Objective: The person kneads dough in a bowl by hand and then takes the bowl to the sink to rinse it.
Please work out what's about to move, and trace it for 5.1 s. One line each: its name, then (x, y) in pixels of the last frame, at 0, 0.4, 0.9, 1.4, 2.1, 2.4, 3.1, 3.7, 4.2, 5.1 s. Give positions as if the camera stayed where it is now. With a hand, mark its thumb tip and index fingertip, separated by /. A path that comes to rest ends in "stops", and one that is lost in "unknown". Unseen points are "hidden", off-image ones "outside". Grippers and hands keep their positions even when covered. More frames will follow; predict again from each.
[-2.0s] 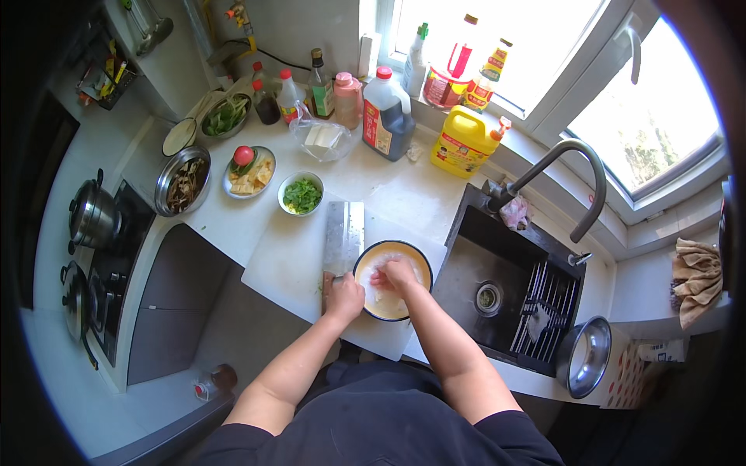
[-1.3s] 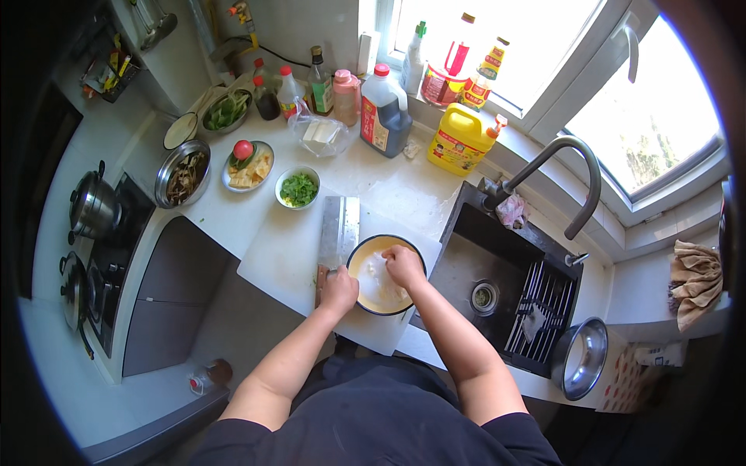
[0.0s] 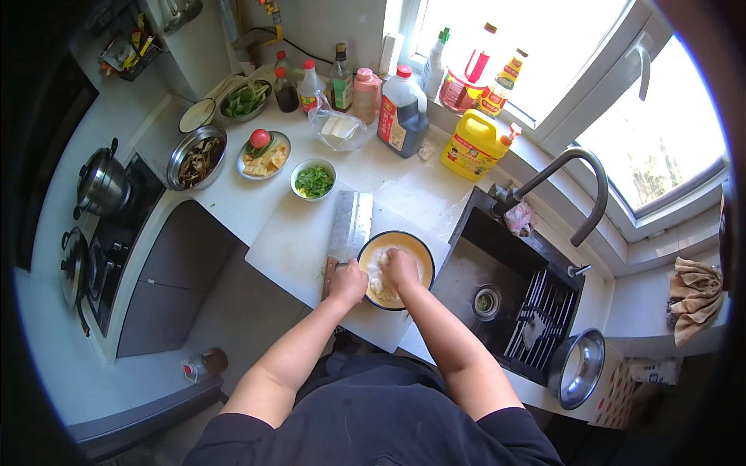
white dough: (384, 281) (387, 279) (384, 282) (385, 279) (383, 280) (390, 265) (390, 266) (385, 277) (380, 274) (381, 268)
right hand: (380, 265)/(388, 256) (391, 284)/(393, 273) (386, 274)/(382, 282) (383, 275)/(385, 276) (380, 273)/(374, 279) (379, 275)/(380, 276) (393, 273)/(390, 260) (399, 275)/(389, 276) (385, 281)/(386, 282) (381, 272)/(376, 280)

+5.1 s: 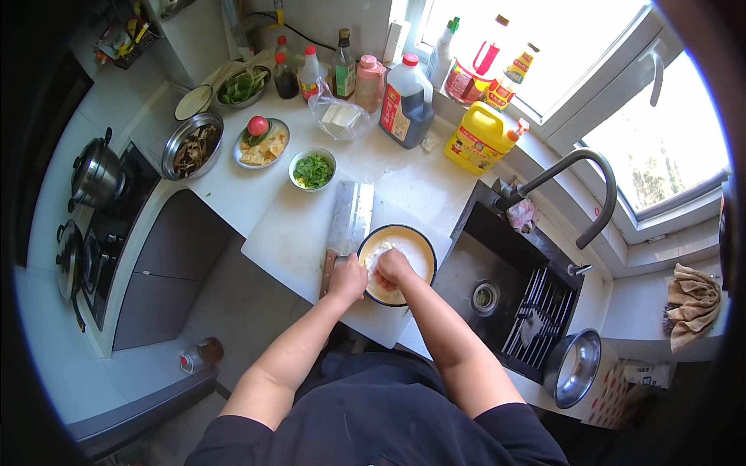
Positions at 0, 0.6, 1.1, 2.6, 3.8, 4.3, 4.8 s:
white dough: (381, 262) (382, 257) (380, 259) (381, 278) (392, 257) (394, 256) (394, 248)
left hand: (360, 265)/(356, 268) (359, 263)/(355, 265) (360, 264)/(358, 265) (358, 267)/(355, 268) (364, 277)/(363, 276) (372, 282)/(377, 282) (364, 261)/(362, 265)
right hand: (381, 266)/(376, 274) (392, 259)/(392, 251) (380, 260)/(385, 249) (386, 269)/(388, 267) (386, 269)/(387, 271) (395, 262)/(388, 266) (387, 263)/(381, 270)

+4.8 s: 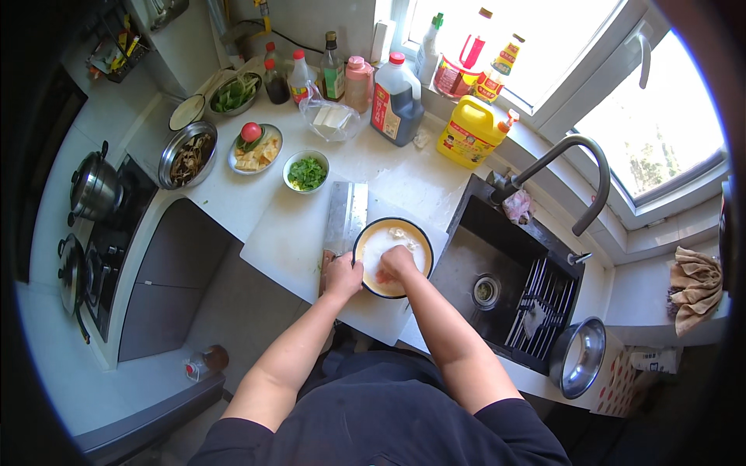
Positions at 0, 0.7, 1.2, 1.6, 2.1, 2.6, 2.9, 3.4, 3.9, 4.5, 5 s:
white dough: (392, 246) (388, 241) (383, 255) (384, 265) (381, 248) (381, 247) (380, 247) (389, 244) (380, 253) (387, 247) (374, 259)
right hand: (385, 261)/(379, 269) (394, 245)/(394, 238) (392, 260)/(389, 250) (397, 265)/(393, 269) (386, 260)/(384, 268) (389, 259)/(382, 262) (375, 249)/(373, 247) (384, 255)/(385, 254) (374, 252)/(370, 255) (382, 252)/(381, 252) (373, 255)/(369, 257)

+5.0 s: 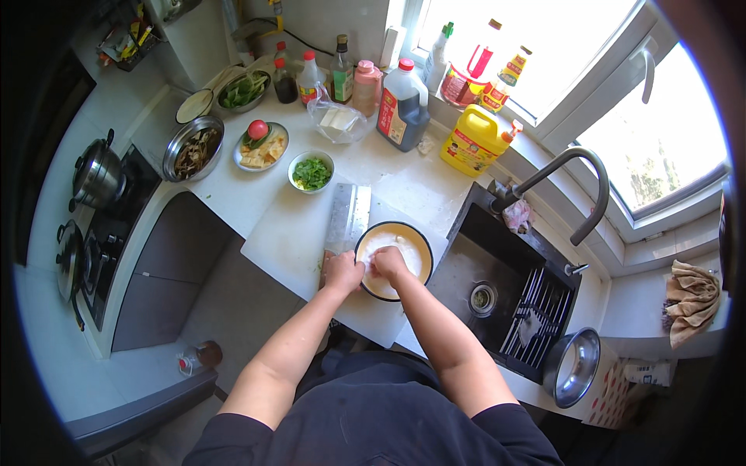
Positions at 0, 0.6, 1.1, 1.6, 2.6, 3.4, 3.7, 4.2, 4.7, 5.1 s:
white dough: (373, 262) (378, 260) (393, 249) (396, 249) (392, 254) (387, 268) stops
right hand: (372, 257)/(368, 260) (377, 260)/(373, 260) (392, 243)/(391, 248) (395, 249)/(391, 247) (389, 257)/(395, 249) (401, 264)/(392, 273) (393, 260)/(387, 270) (387, 263)/(390, 264) (384, 263)/(379, 271) (385, 260)/(381, 268)

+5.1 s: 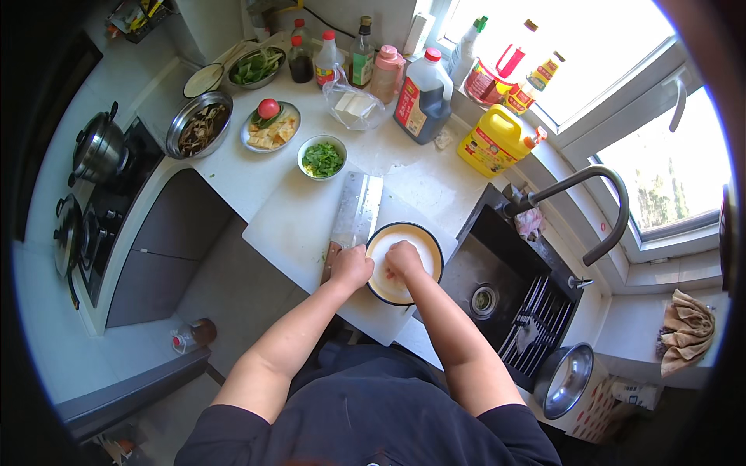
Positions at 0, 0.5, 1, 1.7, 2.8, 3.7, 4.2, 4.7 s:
white dough: (390, 261) (397, 261) (398, 257) (390, 249) (394, 265) (387, 251) (393, 248) (394, 243)
right hand: (392, 255)/(387, 263) (406, 255)/(398, 258) (402, 269)/(402, 276) (400, 258)/(399, 255) (410, 274)/(399, 276) (396, 259)/(393, 264) (391, 267)/(381, 269) (395, 263)/(389, 266)

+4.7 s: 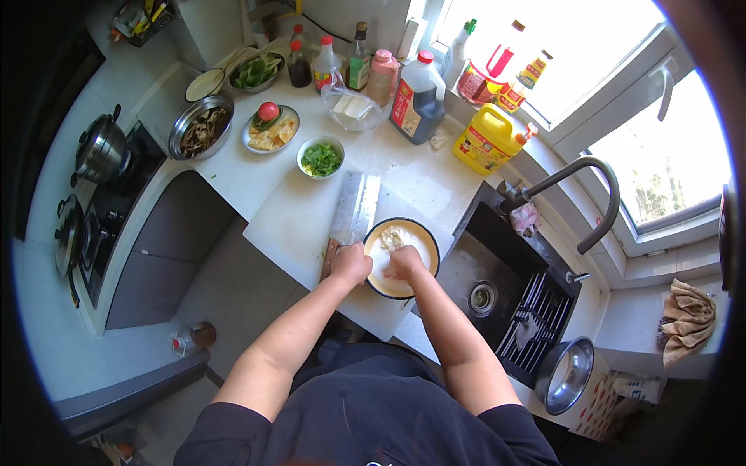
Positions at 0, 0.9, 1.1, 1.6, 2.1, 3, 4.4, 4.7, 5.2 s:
white dough: (392, 241) (392, 240) (394, 238) (395, 242) (396, 240) (388, 245) (388, 262) (382, 260) (385, 257)
right hand: (392, 260)/(387, 264) (391, 245)/(393, 247) (395, 245)/(396, 249) (395, 235)/(390, 237) (396, 240)/(395, 243) (385, 252)/(390, 242) (399, 262)/(394, 271) (393, 258)/(393, 267) (398, 262)/(391, 262)

